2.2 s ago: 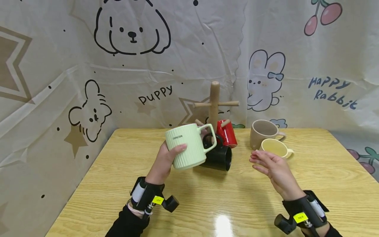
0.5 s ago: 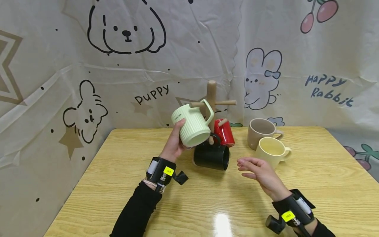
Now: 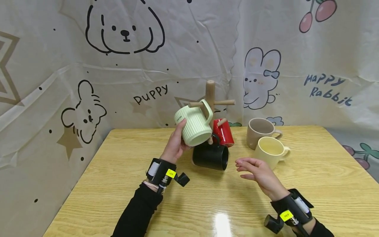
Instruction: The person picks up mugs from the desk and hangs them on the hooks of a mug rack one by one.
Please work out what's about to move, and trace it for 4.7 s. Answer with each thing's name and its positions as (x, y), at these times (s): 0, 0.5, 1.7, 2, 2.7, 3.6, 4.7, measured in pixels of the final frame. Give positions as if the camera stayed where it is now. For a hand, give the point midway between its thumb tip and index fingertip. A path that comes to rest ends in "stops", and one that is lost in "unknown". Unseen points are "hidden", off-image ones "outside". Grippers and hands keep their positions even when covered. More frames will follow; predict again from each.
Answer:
light green ribbed mug: (194, 125) (193, 124) (193, 124) (193, 124) (193, 124) (193, 124) (196, 114)
left hand: (184, 121) (181, 124) (164, 141) (164, 155) (165, 165) (169, 168) (170, 170)
right hand: (231, 159) (232, 159) (236, 155) (237, 155) (236, 149) (223, 108) (218, 112)

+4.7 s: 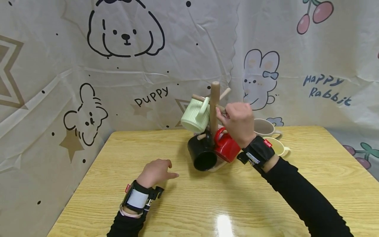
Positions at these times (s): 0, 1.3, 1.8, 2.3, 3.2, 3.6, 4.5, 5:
pale yellow mug: (276, 147) (276, 147) (276, 147) (276, 147) (267, 158) (269, 158) hidden (229, 165)
left hand: (171, 171) (168, 169) (168, 169) (168, 170) (168, 171) (168, 171) (168, 166) (173, 162)
right hand: (218, 113) (229, 119) (251, 132) (278, 138) (276, 152) (280, 149) (269, 139) (248, 146)

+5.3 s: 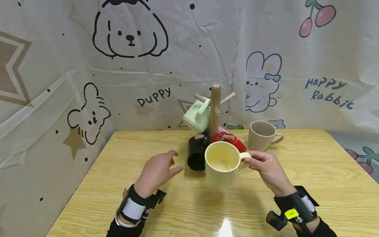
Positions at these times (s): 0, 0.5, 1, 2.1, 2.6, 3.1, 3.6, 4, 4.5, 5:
pale yellow mug: (223, 165) (215, 172) (214, 170) (210, 176) (208, 173) (203, 155) (199, 130) (201, 130) (203, 131) (206, 131)
left hand: (177, 160) (181, 159) (185, 153) (205, 162) (203, 160) (198, 144) (192, 122) (193, 122) (195, 125) (197, 127)
right hand: (238, 154) (230, 160) (229, 163) (223, 165) (230, 157) (248, 144) (244, 146) (243, 147) (239, 150) (237, 152)

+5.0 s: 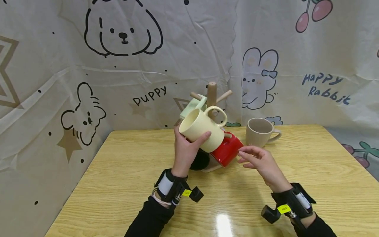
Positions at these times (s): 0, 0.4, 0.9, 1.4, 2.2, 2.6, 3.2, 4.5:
left hand: (193, 126) (195, 129) (194, 131) (183, 135) (167, 161) (165, 169) (165, 172) (167, 174)
right hand: (234, 150) (232, 152) (231, 153) (232, 153) (238, 148) (238, 152) (242, 146) (224, 103)

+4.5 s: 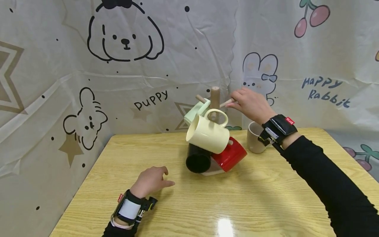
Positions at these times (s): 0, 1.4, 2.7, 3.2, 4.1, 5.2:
light green ribbed mug: (195, 113) (226, 107) (233, 122) stops
pale yellow mug: (208, 134) (197, 117) stops
taupe mug: (256, 138) (256, 138) (256, 138) (256, 138) (260, 138) (273, 137)
right hand: (225, 106) (220, 117) (215, 122) (251, 105) (268, 135) (287, 134)

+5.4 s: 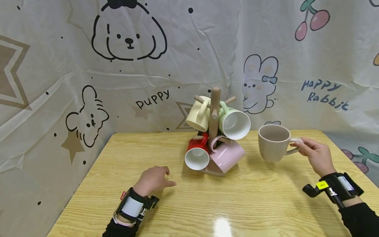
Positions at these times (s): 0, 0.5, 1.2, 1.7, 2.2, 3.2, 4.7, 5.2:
taupe mug: (274, 143) (276, 158) (257, 167) (230, 173) (221, 171) (216, 183) (200, 143) (199, 136)
left hand: (169, 178) (169, 178) (169, 177) (175, 171) (184, 160) (194, 164) (190, 134) (189, 129)
right hand: (288, 140) (290, 155) (273, 162) (248, 164) (239, 161) (233, 167) (246, 156) (245, 158)

